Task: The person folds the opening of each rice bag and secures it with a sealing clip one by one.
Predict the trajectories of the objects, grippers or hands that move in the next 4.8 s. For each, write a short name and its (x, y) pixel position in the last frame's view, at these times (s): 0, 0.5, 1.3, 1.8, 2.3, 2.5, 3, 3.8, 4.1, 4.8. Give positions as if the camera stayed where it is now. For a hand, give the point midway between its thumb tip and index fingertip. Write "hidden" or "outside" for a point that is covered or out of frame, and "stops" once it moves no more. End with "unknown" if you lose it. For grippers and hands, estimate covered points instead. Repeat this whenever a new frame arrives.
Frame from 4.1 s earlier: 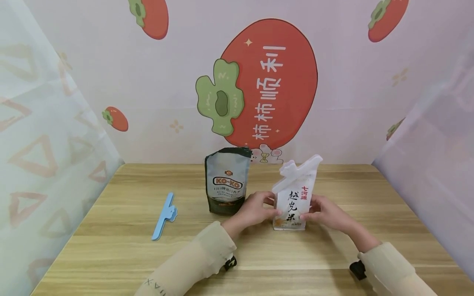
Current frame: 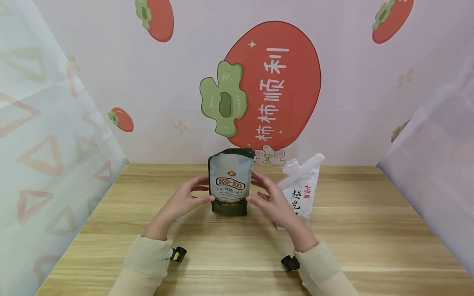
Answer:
green and grey KO-KO rice bag: (230, 183) (230, 183) (230, 185) (232, 189) (238, 196) (241, 199) (247, 207) (255, 218) (256, 221) (258, 222)
left hand: (213, 188) (214, 189) (215, 191) (217, 195) (220, 202) (223, 206) (228, 214) (234, 226) (235, 229) (234, 221)
right hand: (249, 184) (243, 188) (241, 189) (243, 193) (248, 199) (252, 202) (258, 211) (266, 223) (268, 226) (278, 211)

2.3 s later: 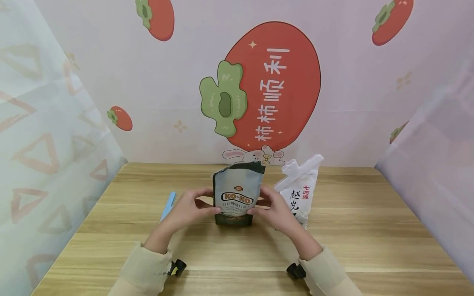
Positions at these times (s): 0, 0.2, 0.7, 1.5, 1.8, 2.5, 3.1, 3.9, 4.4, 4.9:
green and grey KO-KO rice bag: (237, 196) (240, 199) (247, 207) (254, 218) (255, 221) stops
left hand: (219, 202) (222, 206) (227, 214) (233, 226) (234, 229) (233, 221) (237, 204) (240, 207) stops
right hand: (248, 199) (251, 202) (257, 211) (265, 223) (266, 226) (277, 211) (260, 194) (250, 204) stops

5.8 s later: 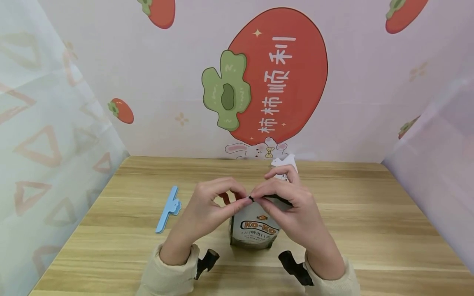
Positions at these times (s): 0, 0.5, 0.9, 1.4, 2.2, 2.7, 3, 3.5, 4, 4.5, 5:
left hand: (250, 203) (252, 201) (248, 205) (243, 205) (235, 209) (232, 210) (231, 211) (203, 204) (182, 206) (175, 205) (175, 207)

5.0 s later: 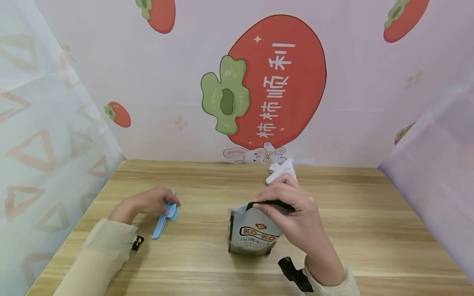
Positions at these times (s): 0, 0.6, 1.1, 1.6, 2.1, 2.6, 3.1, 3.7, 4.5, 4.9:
blue sealing clip: (167, 215) (174, 219) (185, 216) (185, 216) (188, 208) (193, 205) (204, 204) hidden (211, 211) (211, 209)
left hand: (173, 212) (169, 213) (177, 210) (184, 216) (188, 207) (190, 207) (201, 207) (202, 210) (209, 216) (211, 218)

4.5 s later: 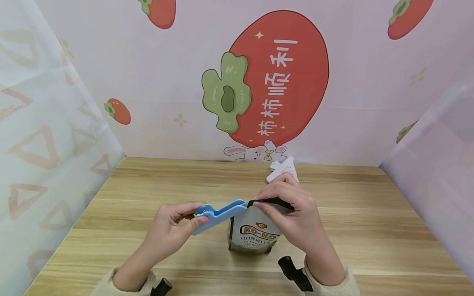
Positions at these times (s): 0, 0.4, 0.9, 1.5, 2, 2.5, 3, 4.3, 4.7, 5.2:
blue sealing clip: (217, 215) (219, 212) (220, 213) (222, 211) (226, 209) (231, 207) (241, 205) (253, 203) stops
left hand: (210, 215) (211, 217) (211, 219) (215, 216) (218, 214) (221, 212) (231, 211) (243, 209) (243, 208) (236, 210)
right hand: (256, 205) (256, 205) (268, 210) (271, 209) (270, 209) (268, 209) (268, 210) (266, 212) (265, 211) (267, 207)

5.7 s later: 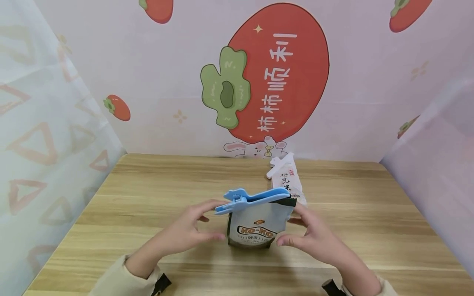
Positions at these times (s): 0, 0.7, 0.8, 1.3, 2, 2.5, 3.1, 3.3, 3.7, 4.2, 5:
green and grey KO-KO rice bag: (257, 223) (253, 220) (252, 220) (242, 211) (232, 200) (225, 192) (222, 187) stops
blue sealing clip: (250, 200) (245, 199) (244, 199) (232, 187) (220, 174) (214, 166) (210, 161) stops
left hand: (230, 221) (235, 227) (235, 226) (224, 216) (216, 205) (211, 196) (208, 191) (208, 191) (207, 191) (189, 206) (265, 230)
right hand: (274, 221) (261, 229) (261, 229) (251, 219) (240, 208) (234, 198) (232, 192) (231, 192) (234, 194) (255, 190) (307, 178)

